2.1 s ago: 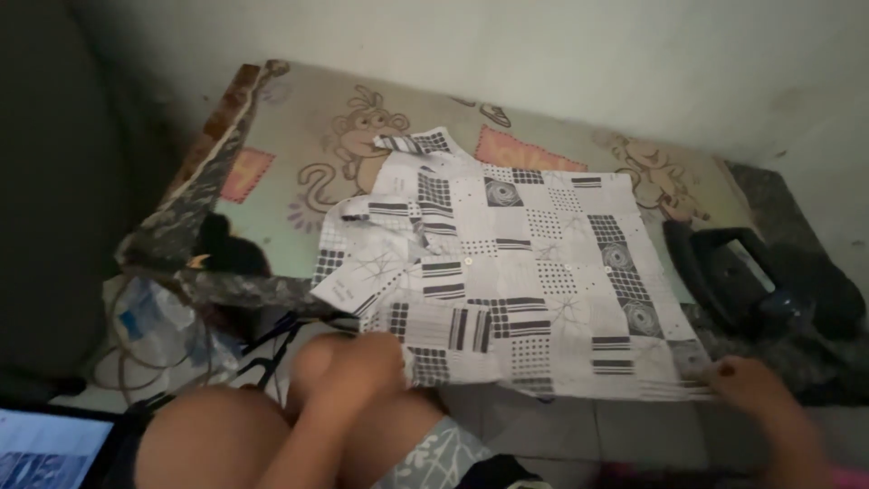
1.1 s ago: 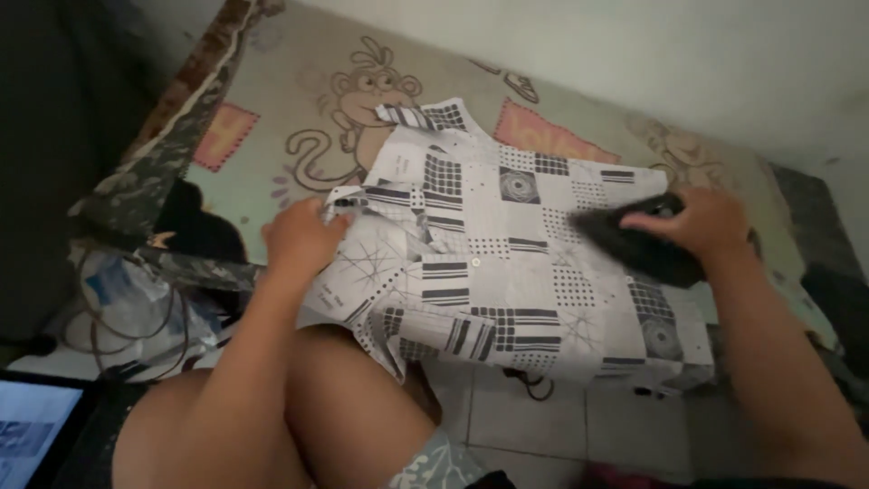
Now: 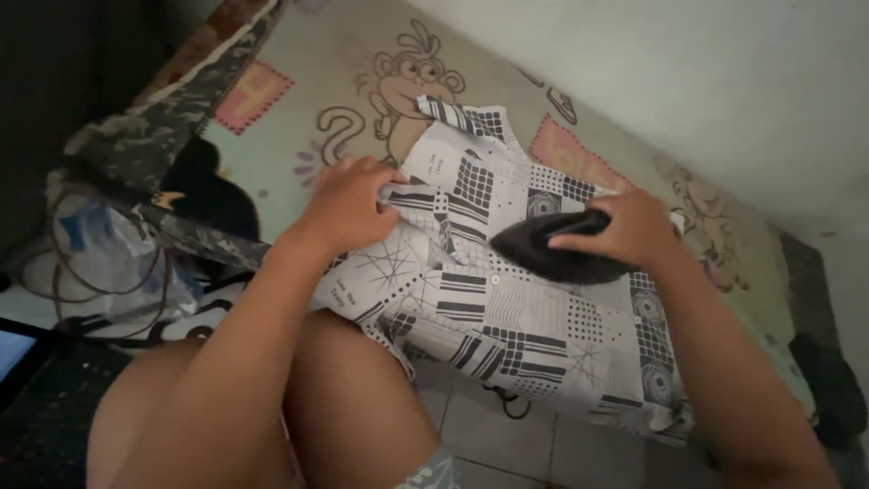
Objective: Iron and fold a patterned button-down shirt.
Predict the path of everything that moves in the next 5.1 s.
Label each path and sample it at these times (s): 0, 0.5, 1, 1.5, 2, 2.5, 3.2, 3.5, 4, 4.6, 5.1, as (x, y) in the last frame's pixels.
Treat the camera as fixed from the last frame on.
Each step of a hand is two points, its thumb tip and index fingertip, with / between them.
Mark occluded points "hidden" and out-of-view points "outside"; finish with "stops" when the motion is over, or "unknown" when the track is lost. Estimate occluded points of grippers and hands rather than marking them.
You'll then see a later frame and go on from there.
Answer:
black and white patterned shirt: (519, 283) (525, 280) (522, 273) (526, 272) (533, 275) (530, 266) (516, 254) (513, 259) (527, 254) (519, 279) (511, 275)
black clothes iron: (563, 250) (534, 225) (487, 183) (483, 180) (551, 240) (703, 246) (706, 216) (700, 217) (708, 224) (654, 233) (599, 215)
left hand: (393, 212)/(400, 183) (373, 192)/(372, 181) (362, 201)/(373, 184) (353, 190)/(350, 191) (348, 179)/(331, 179) (348, 180)/(331, 175) (456, 103)/(432, 85) (467, 83)/(451, 83) (468, 223)/(467, 199) (414, 200)/(420, 189) (415, 192)/(420, 183)
right hand: (558, 244)/(603, 228) (517, 213)/(558, 192) (462, 160)/(516, 147) (451, 166)/(503, 151) (532, 244)/(565, 219) (688, 221)/(729, 220) (712, 177)/(749, 204) (702, 181)/(735, 197) (701, 184)/(739, 214) (599, 207)/(639, 198) (559, 182)/(597, 181)

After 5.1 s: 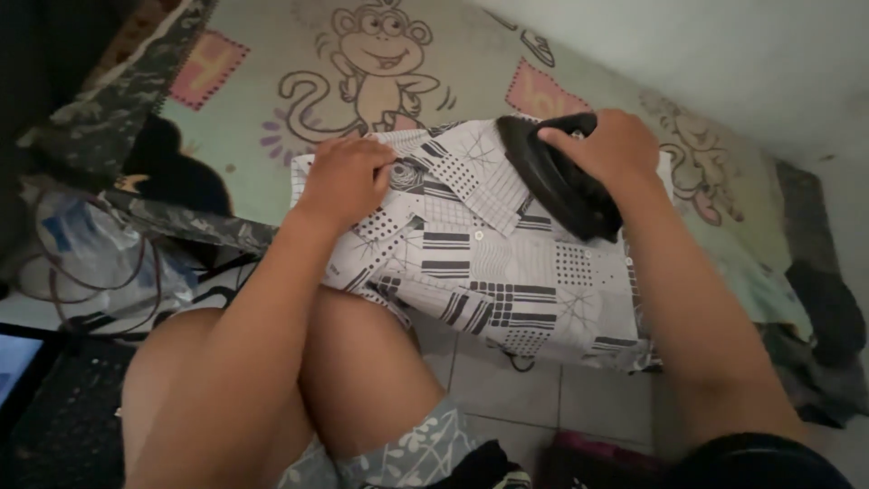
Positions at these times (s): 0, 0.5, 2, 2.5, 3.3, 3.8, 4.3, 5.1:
black and white patterned shirt: (496, 244) (496, 247) (517, 260) (518, 258) (584, 227) (572, 193) (560, 158) (499, 265)
black clothes iron: (559, 177) (530, 183) (765, 270) (823, 282) stops
left hand: (390, 168)/(394, 158) (390, 165)/(393, 159) (395, 174)/(405, 158) (406, 163)/(407, 156) outside unknown
right hand: (541, 142)/(584, 136) (533, 130)/(578, 136) (802, 217)/(827, 256) (705, 177)/(712, 170) outside/(867, 203) unknown

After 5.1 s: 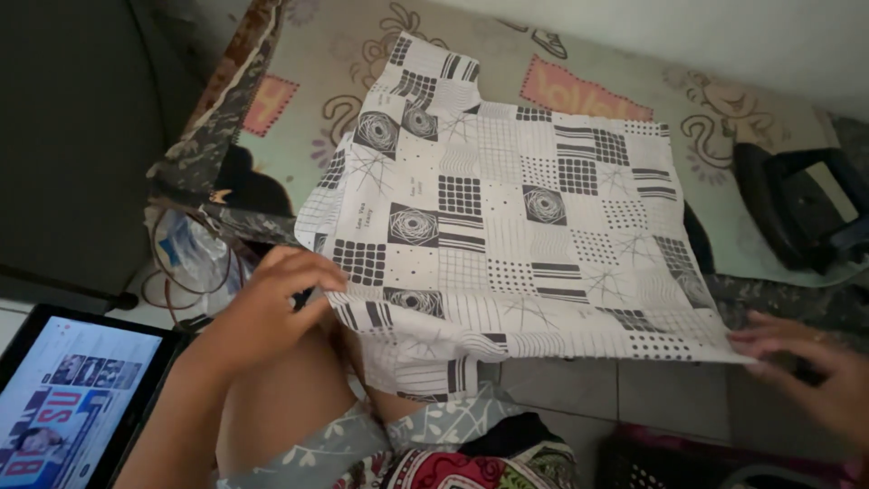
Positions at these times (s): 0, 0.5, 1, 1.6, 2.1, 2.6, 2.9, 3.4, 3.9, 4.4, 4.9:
black and white patterned shirt: (505, 238) (523, 189) (516, 185) (511, 182) (519, 200) (511, 215) (505, 217) (503, 215) (499, 222) (496, 213) (495, 227)
left hand: (323, 303)/(335, 291) (368, 189)/(363, 205) (353, 203)/(344, 217) (356, 191)/(335, 152) (398, 90)/(381, 104) (359, 158)/(350, 160) (368, 211)/(357, 205) (368, 213)/(361, 216) (344, 168)/(370, 144) (344, 127)/(348, 116) (331, 129)/(329, 116)
right hand: (756, 363)/(752, 351) (701, 225)/(681, 227) (714, 267)/(710, 279) (683, 237)/(715, 239) (649, 135)/(656, 120) (683, 219)/(691, 214) (658, 256)/(660, 245) (651, 256)/(655, 249) (614, 190)/(627, 180) (619, 188)/(642, 199) (666, 234)/(719, 234)

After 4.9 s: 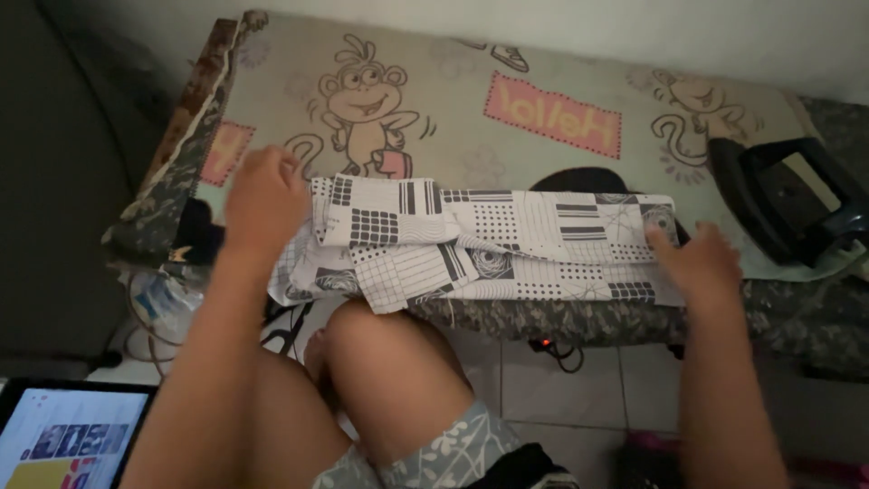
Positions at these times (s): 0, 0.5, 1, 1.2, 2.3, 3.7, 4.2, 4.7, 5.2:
black and white patterned shirt: (478, 244) (475, 238) (397, 223) (379, 229) (371, 224) (470, 232) stops
left hand: (294, 177)/(291, 165) (355, 211)/(336, 188) (251, 164)/(326, 191) (250, 172)/(318, 196) (449, 266)/(449, 222) (424, 202)/(407, 209) (427, 202)/(418, 210) (417, 190)/(412, 195) (429, 217)/(410, 208)
right hand: (647, 234)/(702, 227) (648, 239)/(667, 253) (387, 138)/(414, 110) (273, 310)/(291, 250) (484, 239)/(474, 223) (519, 190)/(527, 186) (522, 196)/(527, 190) (524, 191)/(524, 187) (524, 204)/(533, 206)

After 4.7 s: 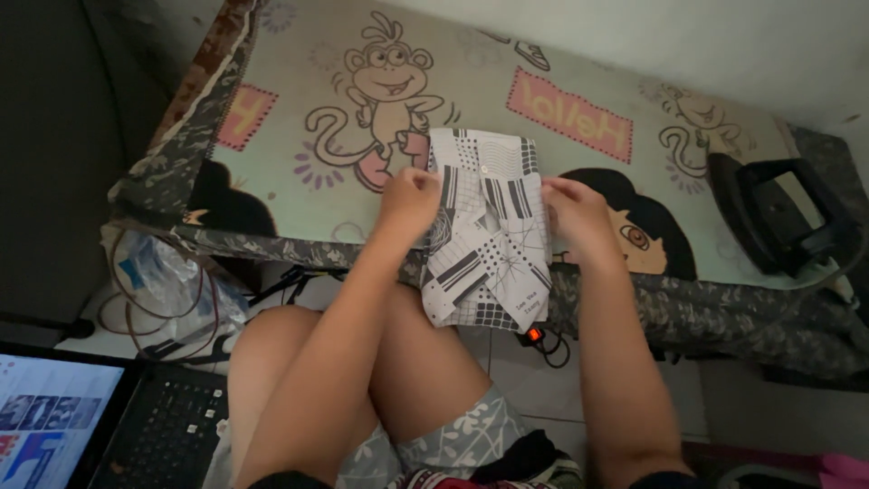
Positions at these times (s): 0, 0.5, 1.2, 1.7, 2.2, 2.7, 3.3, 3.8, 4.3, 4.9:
black and white patterned shirt: (486, 228) (488, 227) (490, 223) (479, 231) (475, 221) (480, 226) (481, 217) (495, 227) (476, 226) (479, 206)
left hand: (435, 177)/(427, 182) (446, 205)/(426, 194) (454, 187)/(444, 178) (443, 194)/(429, 178) (448, 201)/(455, 185) (451, 205)/(442, 209) (548, 208)/(523, 190) (532, 196)/(523, 182) (529, 195)/(520, 182) (539, 264)/(526, 218)
right hand: (543, 193)/(542, 189) (538, 206)/(545, 209) (539, 204)/(549, 194) (456, 175)/(474, 183) (473, 169)/(475, 178) (476, 208)/(479, 203) (546, 226)/(556, 233) (534, 218)/(546, 205) (537, 243)/(538, 223) (504, 185)/(501, 158)

